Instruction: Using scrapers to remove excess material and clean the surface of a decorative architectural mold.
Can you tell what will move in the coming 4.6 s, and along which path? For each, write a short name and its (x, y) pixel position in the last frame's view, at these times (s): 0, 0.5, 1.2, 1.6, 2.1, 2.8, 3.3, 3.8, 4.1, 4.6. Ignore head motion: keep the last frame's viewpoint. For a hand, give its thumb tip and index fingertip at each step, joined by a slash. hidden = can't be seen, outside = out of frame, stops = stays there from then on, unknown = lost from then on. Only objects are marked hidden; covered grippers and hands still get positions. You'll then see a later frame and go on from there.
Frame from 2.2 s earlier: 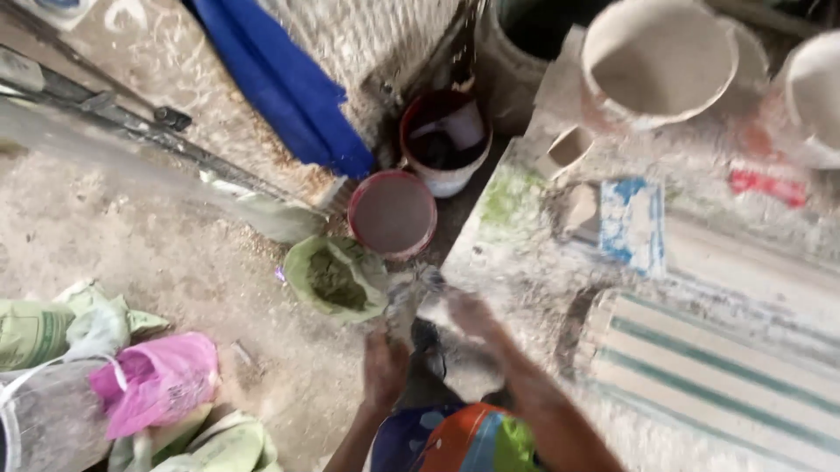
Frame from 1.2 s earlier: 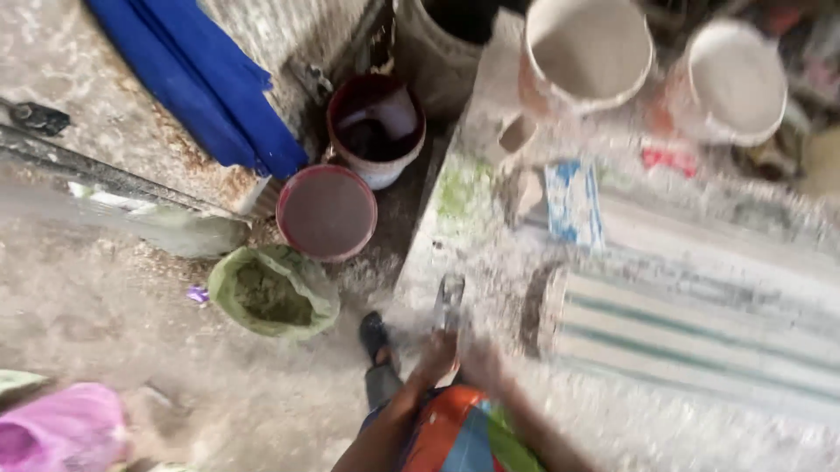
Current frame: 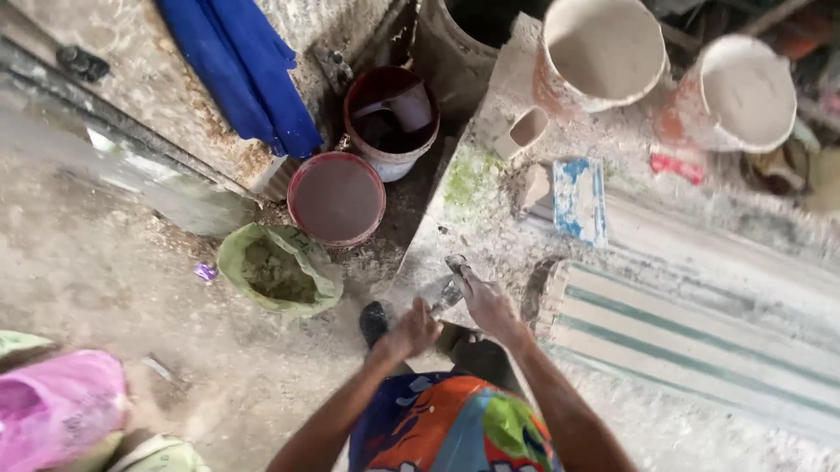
metal putty knife with yellowish handle: (440, 302) (412, 278) (415, 283) (412, 285) (435, 299) (449, 310) (449, 315) (431, 308) (416, 282) (409, 271)
metal scraper with red handle: (462, 273) (449, 291) (448, 304) (441, 297) (459, 288) (459, 282) (463, 327) (455, 303) (460, 300) (450, 275)
left hand: (433, 306)/(427, 319) (406, 280)/(404, 277) (399, 275)/(403, 273) (396, 281)/(396, 276) (431, 310)/(428, 311) (450, 323)/(455, 337) (447, 329)/(450, 346) (426, 339)/(420, 328) (409, 280)/(389, 274) (393, 263)/(387, 264)
right hand: (455, 285)/(454, 271) (460, 308)/(446, 299) (454, 317)/(442, 311) (444, 303)/(431, 289) (458, 311)/(459, 302) (455, 312)/(448, 291) (466, 334)/(462, 317) (452, 317)/(453, 323) (461, 308)/(442, 297) (430, 275)/(457, 283)

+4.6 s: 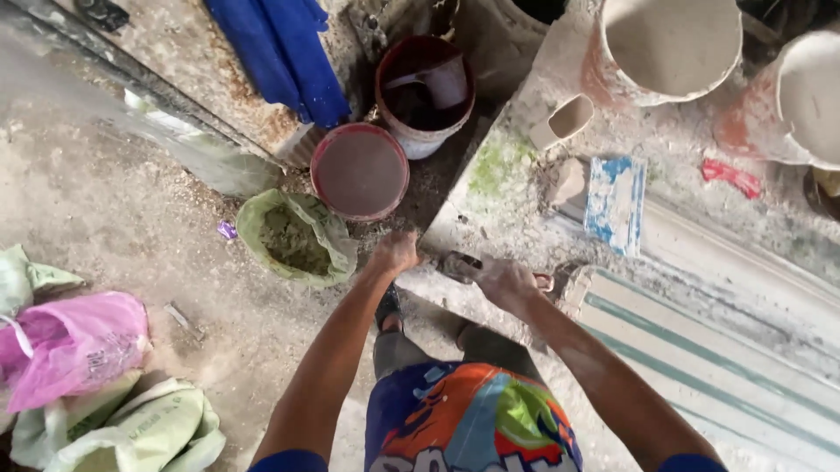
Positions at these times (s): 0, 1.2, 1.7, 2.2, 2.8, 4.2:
metal putty knife with yellowish handle: (430, 257) (445, 293) (455, 300) (467, 307) (454, 301) (457, 302)
metal scraper with red handle: (472, 270) (476, 290) (497, 293) (504, 287) (472, 290) (502, 282)
left hand: (415, 247)/(409, 247) (437, 316)/(426, 311) (449, 328)/(433, 328) (457, 326)/(438, 331) (449, 317)/(438, 324) (431, 316)/(444, 332)
right hand: (451, 268)/(479, 278) (488, 293)/(491, 292) (501, 309)/(508, 298) (501, 304)/(504, 295) (469, 303)/(476, 292) (486, 301)/(500, 290)

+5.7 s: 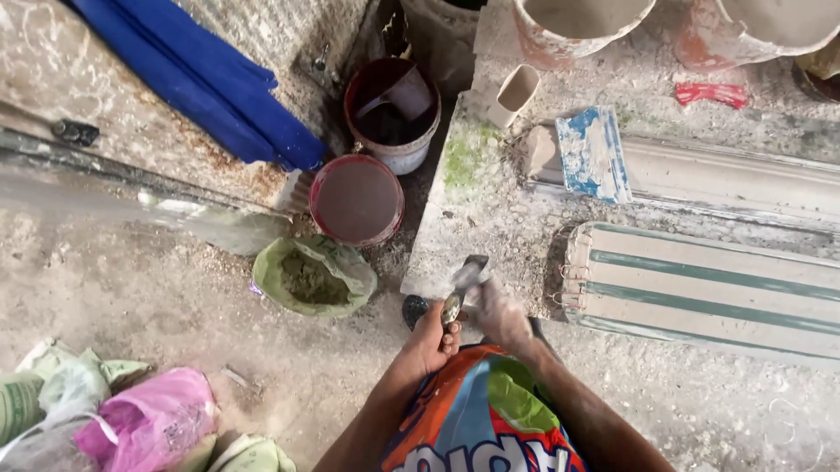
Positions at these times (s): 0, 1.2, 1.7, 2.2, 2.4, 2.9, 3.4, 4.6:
left hand: (444, 301)/(464, 319) (436, 287)/(452, 289) (465, 296)/(460, 271) (464, 304)/(453, 297) (459, 303)/(450, 303) (452, 309)/(446, 295) (454, 316)/(448, 315) (462, 322)/(454, 318)
right hand: (472, 286)/(481, 289) (471, 286)/(487, 264) (451, 305)/(468, 276) (477, 297)/(475, 281) (496, 282)/(485, 271) (495, 290)/(492, 279) (498, 289)/(490, 283) (494, 297)/(504, 287)

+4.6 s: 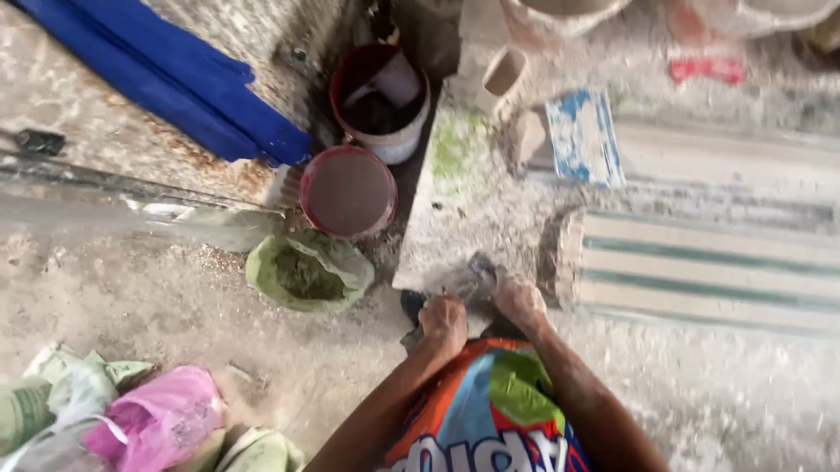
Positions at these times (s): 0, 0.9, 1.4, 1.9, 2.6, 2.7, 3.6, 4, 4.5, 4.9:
metal putty knife with yellowish handle: (459, 288) (459, 299) (654, 179) (641, 87) (620, 76) stops
metal scraper with red handle: (487, 273) (514, 266) (690, 218) (688, 105) (535, 258) (506, 277) (486, 289) (476, 283) (479, 247) (487, 271)
wide blue plastic scraper: (584, 138) (584, 138) (584, 138) (551, 155) (472, 259) (468, 256) (445, 270) (447, 270) (448, 273) (459, 271)
left hand: (457, 313)/(449, 309) (457, 307)/(456, 298) (541, 191)/(520, 171) (514, 194)/(513, 206) (483, 301)/(472, 301) (490, 313)/(486, 293) (470, 281)/(480, 310) (471, 287)/(485, 305) (470, 283)/(478, 298) (469, 292)/(473, 309)
right hand: (488, 286)/(497, 276) (496, 285)/(517, 263) (668, 202)/(657, 214) (672, 96)/(669, 105) (540, 251)/(532, 252) (505, 290)/(507, 261) (481, 294)/(485, 281) (466, 289)/(470, 275) (473, 251)/(478, 248) (473, 270)/(478, 260)

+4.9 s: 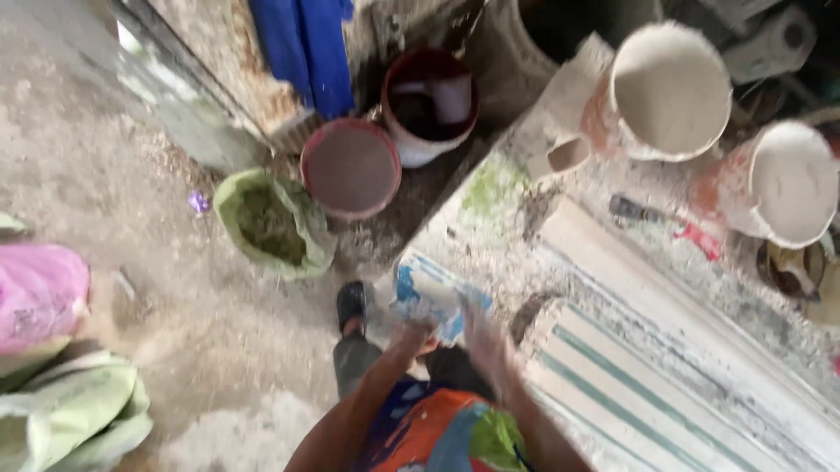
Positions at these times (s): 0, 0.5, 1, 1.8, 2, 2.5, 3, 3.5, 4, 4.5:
metal scraper with red handle: (470, 312) (459, 324) (446, 285) (450, 321) (452, 287) (449, 334) (461, 302) (423, 310) (441, 305) (418, 322)
wide blue plastic scraper: (437, 296) (435, 290) (435, 309) (438, 312) (436, 317) (432, 313) (434, 311) (426, 277) (435, 306) (438, 294)
left hand: (434, 320)/(430, 336) (428, 322)/(427, 320) (424, 327)/(419, 334) (424, 324)/(417, 316) (419, 317)/(407, 305) (406, 317)/(406, 305) (416, 310)/(411, 311) (410, 299)/(406, 293) (407, 312)/(404, 320) (413, 324)/(409, 323)
right hand: (460, 305)/(465, 297) (447, 329)/(455, 304) (448, 286)/(456, 269) (440, 319)/(445, 302) (434, 294)/(441, 281) (444, 330)/(453, 314) (450, 306)/(455, 294) (413, 320)/(418, 303) (425, 305)/(432, 291) (415, 329)/(421, 310)

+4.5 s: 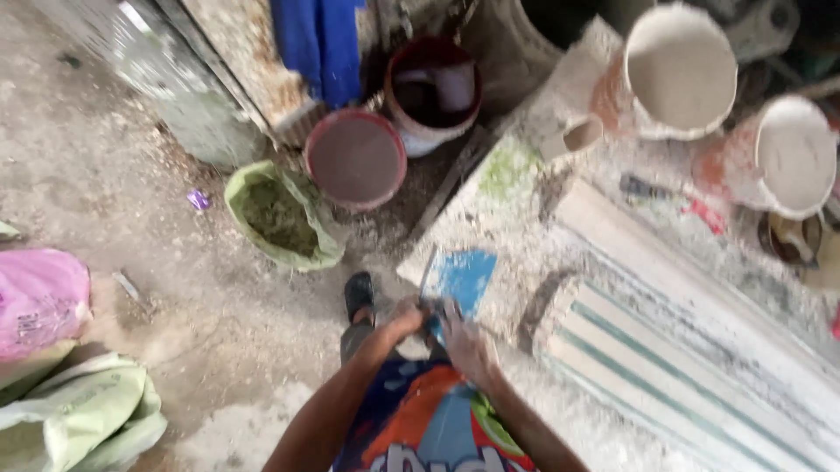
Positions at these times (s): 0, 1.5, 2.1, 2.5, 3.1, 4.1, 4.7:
metal scraper with red handle: (442, 315) (455, 315) (466, 308) (467, 283) (448, 282) (451, 299) (434, 308)
wide blue plastic scraper: (455, 287) (463, 297) (459, 301) (456, 306) (462, 292) stops
left hand: (433, 318)/(428, 318) (445, 321)/(442, 328) (452, 349)/(441, 337) (436, 323)/(427, 312) (445, 314)/(437, 311) (437, 312)/(421, 310) (433, 310)/(432, 304)
right hand: (440, 321)/(444, 302) (445, 313)/(444, 306) (450, 294)/(452, 288) (457, 282)/(459, 266) (436, 296)/(447, 283) (452, 298)/(452, 281) (420, 281)/(424, 276)

